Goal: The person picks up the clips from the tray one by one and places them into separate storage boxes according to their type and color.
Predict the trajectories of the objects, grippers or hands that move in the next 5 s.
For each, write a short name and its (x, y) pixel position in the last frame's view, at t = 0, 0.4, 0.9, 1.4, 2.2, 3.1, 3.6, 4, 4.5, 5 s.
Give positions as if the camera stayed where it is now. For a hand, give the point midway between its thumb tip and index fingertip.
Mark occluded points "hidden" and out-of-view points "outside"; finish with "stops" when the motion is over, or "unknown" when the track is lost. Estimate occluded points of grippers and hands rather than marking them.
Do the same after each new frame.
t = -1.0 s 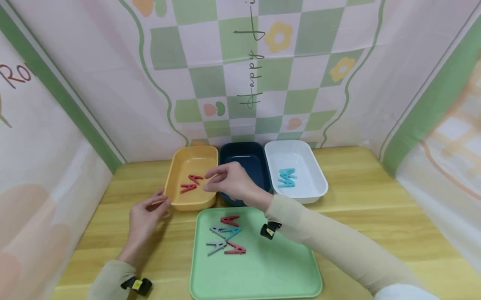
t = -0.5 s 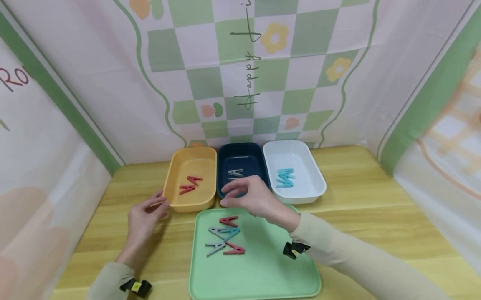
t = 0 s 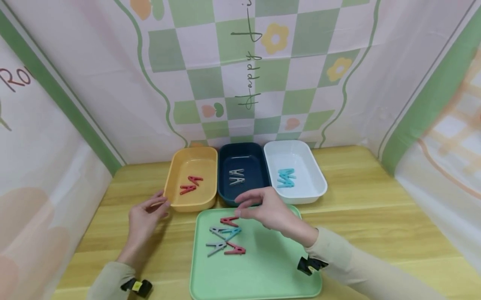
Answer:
right hand: (245, 208) (252, 210) (257, 211) (261, 213) (256, 215) (247, 218) (246, 220) stops

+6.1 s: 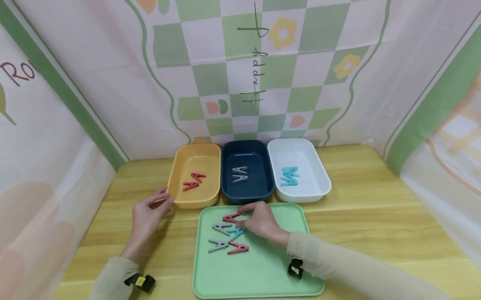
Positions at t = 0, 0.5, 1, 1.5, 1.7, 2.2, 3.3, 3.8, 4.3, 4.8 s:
red clothespin: (232, 217) (231, 219) (230, 217) (232, 209) (233, 207) (232, 198) (224, 181) (216, 175) (206, 170) (198, 167)
right hand: (246, 219) (246, 220) (245, 218) (249, 210) (250, 206) (250, 198) (241, 182) (233, 176) (223, 169) (214, 166)

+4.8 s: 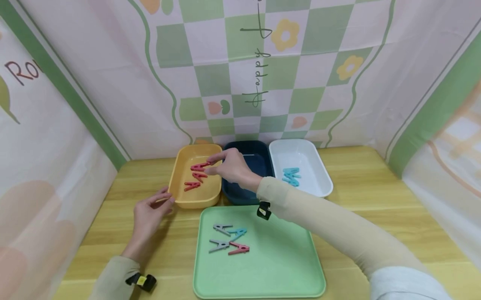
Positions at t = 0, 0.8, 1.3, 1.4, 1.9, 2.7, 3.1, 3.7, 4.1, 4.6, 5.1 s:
red clothespin: (200, 167) (194, 168) (193, 170) (193, 171) (193, 178) (196, 182) (201, 190) stops
right hand: (215, 166) (209, 166) (207, 168) (207, 168) (208, 174) (210, 177) (208, 175) (208, 182) (211, 193) (224, 201) (236, 208)

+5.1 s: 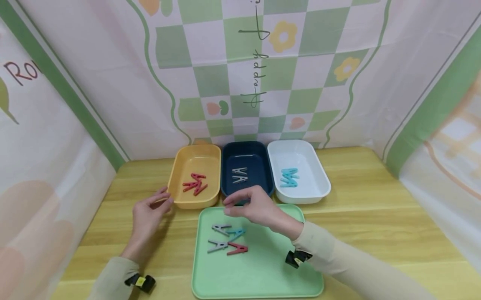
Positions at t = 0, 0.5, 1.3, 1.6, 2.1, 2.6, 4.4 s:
right hand: (234, 208) (246, 210) (253, 216) (254, 218) (253, 223) (250, 226) (250, 234)

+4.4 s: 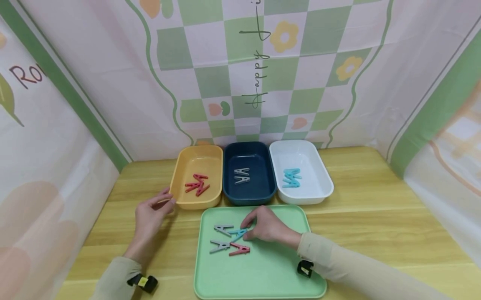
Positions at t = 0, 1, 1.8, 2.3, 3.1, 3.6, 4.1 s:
turquoise clothespin: (240, 234) (240, 231) (243, 229) (248, 224) (260, 213) (271, 205) (285, 193)
right hand: (252, 234) (254, 231) (258, 228) (263, 224) (275, 214) (286, 206) (299, 195)

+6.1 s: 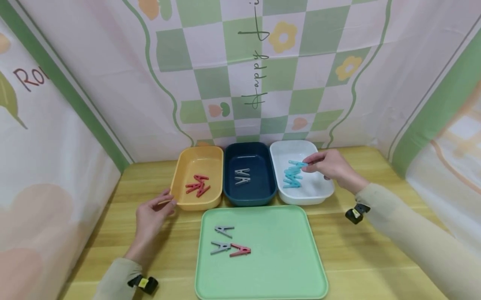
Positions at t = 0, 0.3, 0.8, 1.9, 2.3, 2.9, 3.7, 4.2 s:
turquoise clothespin: (298, 166) (295, 163) (291, 159) (287, 160) (284, 166) stops
right hand: (313, 166) (309, 163) (305, 159) (302, 160) (303, 161) (301, 160) (303, 173) (304, 182)

